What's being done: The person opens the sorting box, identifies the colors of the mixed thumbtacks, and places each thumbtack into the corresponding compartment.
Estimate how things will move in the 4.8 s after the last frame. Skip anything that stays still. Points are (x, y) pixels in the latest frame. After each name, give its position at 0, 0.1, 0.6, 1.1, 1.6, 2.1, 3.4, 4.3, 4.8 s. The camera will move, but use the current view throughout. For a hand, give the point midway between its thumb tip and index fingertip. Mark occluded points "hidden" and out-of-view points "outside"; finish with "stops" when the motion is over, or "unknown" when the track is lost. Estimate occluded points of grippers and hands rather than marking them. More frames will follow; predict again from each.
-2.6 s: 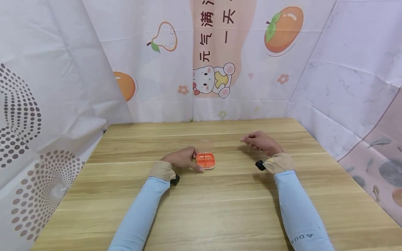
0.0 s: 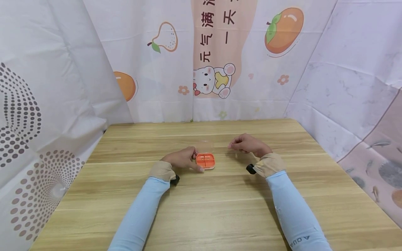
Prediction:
small thumbtack: (229, 148) (228, 148) (225, 150) (222, 152) (219, 154) (216, 155) (210, 160) (209, 164) hidden
right hand: (233, 148) (233, 148) (230, 149) (226, 152) (224, 153) (220, 155) (214, 161) (214, 165) (223, 143)

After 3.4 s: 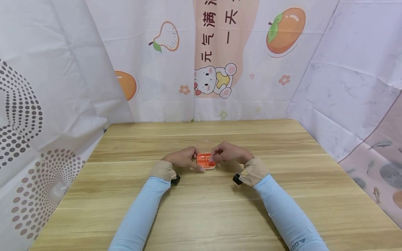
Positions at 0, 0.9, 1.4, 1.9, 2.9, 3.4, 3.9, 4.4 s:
right hand: (215, 161) (215, 165) (224, 143) (217, 144) (217, 149) (217, 154) (216, 157) (216, 162)

